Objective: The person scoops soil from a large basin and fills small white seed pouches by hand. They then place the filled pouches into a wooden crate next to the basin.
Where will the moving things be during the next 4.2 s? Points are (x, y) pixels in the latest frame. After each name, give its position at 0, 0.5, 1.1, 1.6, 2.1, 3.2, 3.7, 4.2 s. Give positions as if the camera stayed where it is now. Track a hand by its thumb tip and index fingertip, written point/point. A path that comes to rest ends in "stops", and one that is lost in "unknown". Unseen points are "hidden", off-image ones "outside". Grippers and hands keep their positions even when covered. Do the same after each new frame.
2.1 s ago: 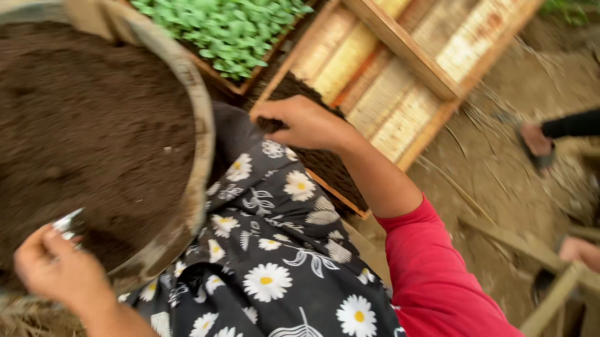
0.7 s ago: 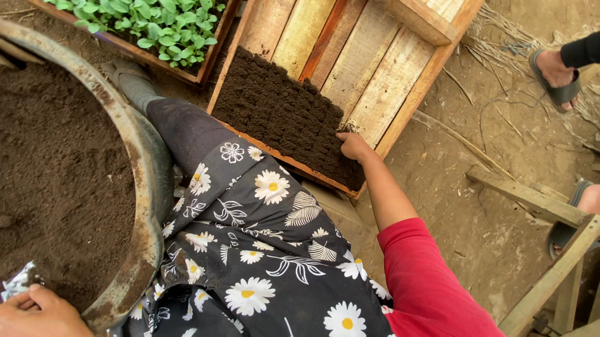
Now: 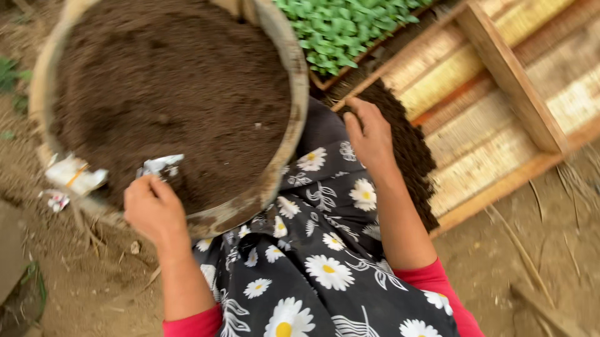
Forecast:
stack of shiny plastic pouches: (161, 168) (165, 178) (155, 183) stops
small plastic seed pouch: hidden hidden (162, 175) (178, 181) (187, 186) (178, 157) (180, 175) (178, 176)
left hand: (153, 178)/(153, 181) (120, 197)/(126, 195) (133, 193)/(101, 178) (173, 181)/(185, 188) (172, 177)/(179, 175) (188, 172)/(188, 167) (159, 168)/(186, 157) (156, 168)/(170, 167)
right hand: (349, 114)/(348, 99) (188, 158)/(174, 142) (170, 161)/(172, 173) (178, 170)/(180, 176) (169, 119)/(171, 126) (188, 151)/(175, 148) (208, 177)/(205, 142) (165, 178)/(144, 165)

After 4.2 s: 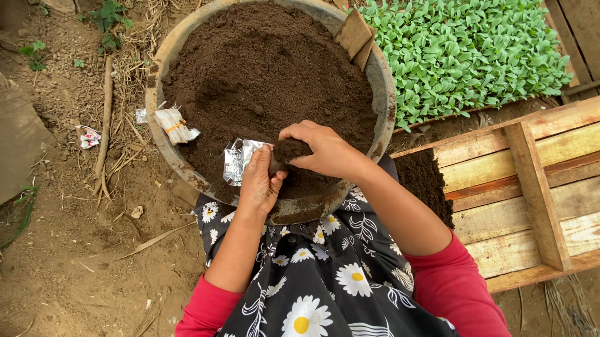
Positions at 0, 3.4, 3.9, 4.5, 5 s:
stack of shiny plastic pouches: (242, 161) hidden (254, 158) (251, 155) (237, 157)
small plastic seed pouch: (277, 159) (444, 253) hidden hidden hidden
small plastic seed pouch: hidden hidden hidden (298, 163) (289, 173)
right hand: (293, 156)/(280, 139) (448, 257)/(443, 246) (488, 216)/(486, 205) (325, 144)/(326, 126) (298, 165)/(298, 169)

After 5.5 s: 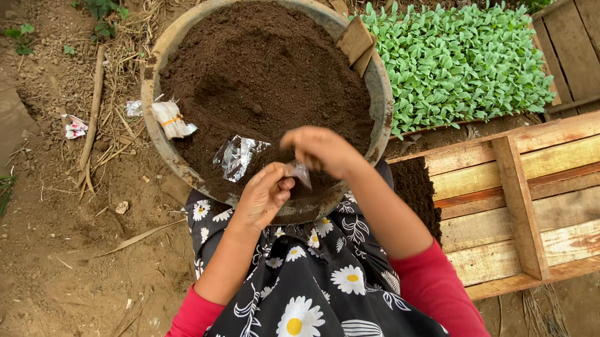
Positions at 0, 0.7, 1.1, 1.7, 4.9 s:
stack of shiny plastic pouches: (239, 156) (239, 156) (239, 156) (239, 156) (254, 156)
small plastic seed pouch: (299, 174) (280, 155) (287, 156) (276, 161) (458, 247)
left hand: (281, 170)/(287, 170) (287, 163)/(287, 160) (305, 171)/(300, 165) (266, 146)/(280, 142) (243, 159)/(243, 151)
right hand: (294, 137)/(282, 142) (311, 108)/(299, 119) (292, 146)/(286, 142) (298, 187)/(304, 151) (470, 242)/(470, 233)

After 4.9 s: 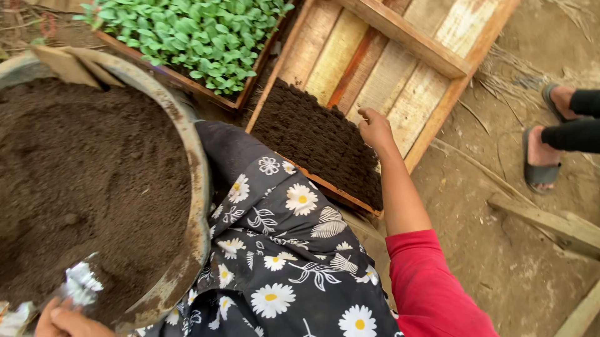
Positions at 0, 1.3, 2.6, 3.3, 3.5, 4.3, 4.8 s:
small plastic seed pouch: hidden (91, 307) (72, 284) (70, 297) (74, 294) (113, 306) (261, 147)
left hand: (56, 312)/(55, 300) (70, 305)/(92, 277) (99, 273)/(97, 273) (40, 302)/(65, 272) (52, 296)/(72, 276) (87, 271)/(128, 270) (67, 273)/(71, 268)
right hand: (362, 122)/(359, 111) (89, 288)/(80, 288) (3, 299)/(6, 304) (129, 262)/(105, 247) (83, 286)/(57, 278) (104, 334)/(78, 335) (262, 158)/(249, 148)

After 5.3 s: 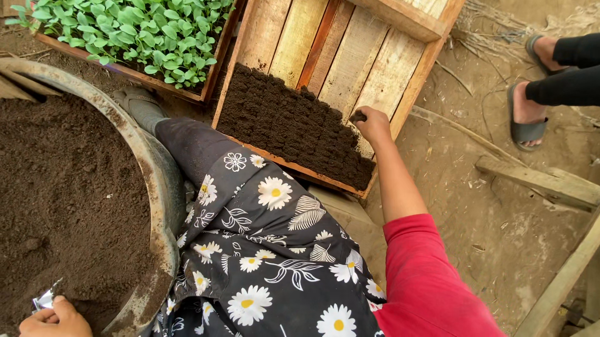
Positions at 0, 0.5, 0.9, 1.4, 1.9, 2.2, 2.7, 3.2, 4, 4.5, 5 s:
stack of shiny plastic pouches: (45, 298) (41, 299) (49, 298) (47, 298) (48, 316) (46, 321) (53, 315) stops
small plastic seed pouch: (358, 117) (350, 132) (342, 130) hidden hidden hidden hidden hidden hidden hidden hidden
small plastic seed pouch: hidden hidden hidden hidden hidden (17, 329) (50, 333) (61, 329) (45, 316) (31, 332) (62, 305)
left hand: (55, 300)/(55, 317) (58, 299)/(52, 315) (38, 318)/(34, 315) (24, 329)/(26, 327) outside outside outside/(60, 336) outside/(52, 310) (56, 312)/(57, 313) outside (24, 317)/(45, 297)
right hand: (357, 122)/(355, 114) (354, 133)/(343, 115) (343, 119)/(338, 100) (140, 167)/(140, 159) outside/(10, 313) (22, 321)/(36, 321) (13, 331)/(37, 334) (31, 331)/(19, 331) outside (46, 306)/(42, 304) (97, 290)/(75, 276)

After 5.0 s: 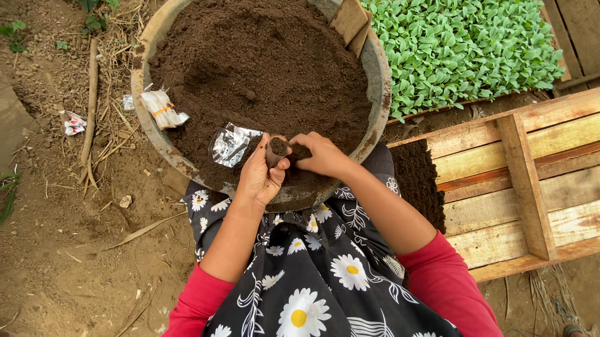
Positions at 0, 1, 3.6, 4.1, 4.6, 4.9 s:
stack of shiny plastic pouches: (232, 145) (232, 145) (241, 135) (251, 143) (235, 136) (235, 136)
small plastic seed pouch: (277, 151) (292, 165) (463, 228) hidden hidden hidden
left hand: (266, 135)/(283, 138) (284, 137)/(299, 157) (263, 142)/(261, 134) (273, 150)/(271, 139) (275, 155)/(281, 166) (273, 152)/(281, 144)
right hand: (296, 165)/(290, 144) (304, 172)/(286, 146) (469, 223)/(474, 212) (392, 129)/(391, 109) (285, 139)/(287, 156) (287, 153)/(284, 147)

